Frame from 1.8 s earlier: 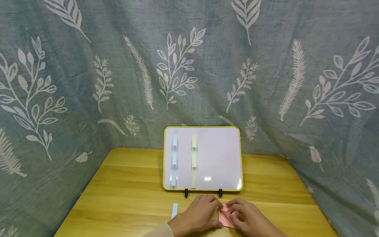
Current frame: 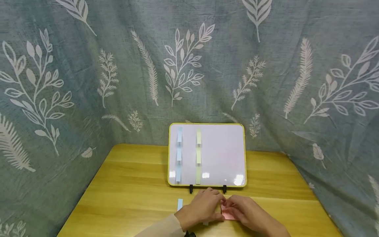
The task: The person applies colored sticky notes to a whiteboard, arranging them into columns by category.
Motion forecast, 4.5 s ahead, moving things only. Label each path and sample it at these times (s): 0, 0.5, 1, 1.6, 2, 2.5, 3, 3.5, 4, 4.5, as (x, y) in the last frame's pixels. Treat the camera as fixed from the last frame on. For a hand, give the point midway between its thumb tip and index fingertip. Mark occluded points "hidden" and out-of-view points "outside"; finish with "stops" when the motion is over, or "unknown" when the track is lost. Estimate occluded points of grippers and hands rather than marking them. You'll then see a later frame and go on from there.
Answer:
pink square sticky note: (228, 207) (228, 205) (228, 206) (230, 204) (231, 202) (233, 197) (239, 182) (238, 162) (234, 153) (232, 149)
right hand: (229, 206) (229, 201) (228, 203) (231, 202) (233, 194) (236, 187) (244, 175) (246, 165) (240, 158) (236, 154)

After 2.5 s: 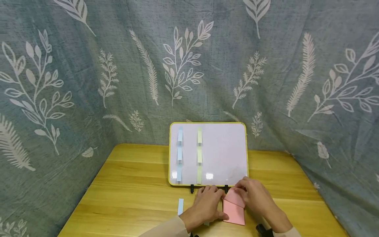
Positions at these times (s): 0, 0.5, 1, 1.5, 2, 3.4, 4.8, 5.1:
pink square sticky note: (235, 197) (241, 182) (239, 162) (235, 152) (233, 149) (223, 136) (218, 133) (218, 133)
left hand: (230, 205) (231, 204) (232, 206) (231, 207) (231, 207) (206, 130) (213, 124) (213, 124)
right hand: (238, 187) (245, 174) (248, 164) (241, 157) (237, 153) (223, 138) (218, 135) (218, 137)

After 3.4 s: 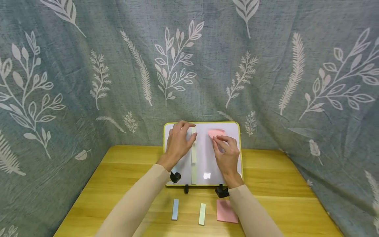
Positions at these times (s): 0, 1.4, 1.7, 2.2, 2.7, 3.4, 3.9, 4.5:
left hand: (200, 129) (207, 124) stops
right hand: (217, 138) (212, 135) (212, 136) (211, 139) (209, 137) (209, 137) (212, 136) (218, 136)

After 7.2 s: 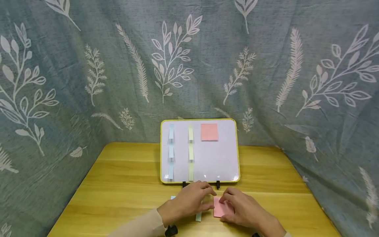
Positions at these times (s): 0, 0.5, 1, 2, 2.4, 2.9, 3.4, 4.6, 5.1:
pink square sticky note: hidden (221, 206) (221, 203) (221, 201) (222, 198) (224, 192) (234, 178) (221, 152) (217, 149)
left hand: (218, 197) (220, 205) (220, 205) (222, 206) (220, 203) (220, 202) (221, 202) (222, 203) (220, 196)
right hand: (223, 207) (223, 206) (226, 201) (226, 196) (226, 192) (229, 184) (239, 172) (228, 154) (222, 152)

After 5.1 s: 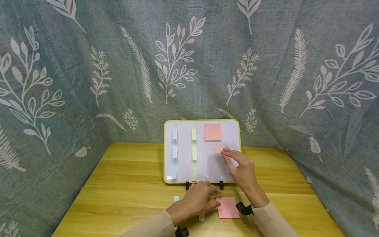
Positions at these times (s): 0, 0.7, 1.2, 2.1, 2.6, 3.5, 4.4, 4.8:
pink square sticky note: (220, 149) (215, 149) (213, 148) (212, 150) stops
left hand: (224, 196) (211, 164) (204, 144) (207, 131) stops
right hand: (226, 153) (219, 151) (217, 151) (215, 154) (215, 154) (211, 154) (216, 154) (222, 153)

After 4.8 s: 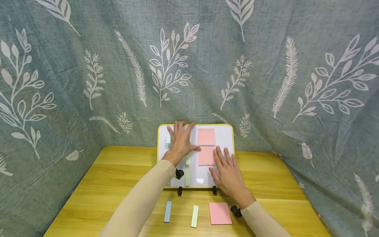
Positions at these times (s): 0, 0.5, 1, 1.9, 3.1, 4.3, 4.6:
left hand: (202, 135) (201, 135) (198, 141) (201, 171) (214, 203) (219, 211) (218, 209)
right hand: (216, 158) (217, 162) (217, 170) (219, 203) (219, 211) (222, 206) (222, 201)

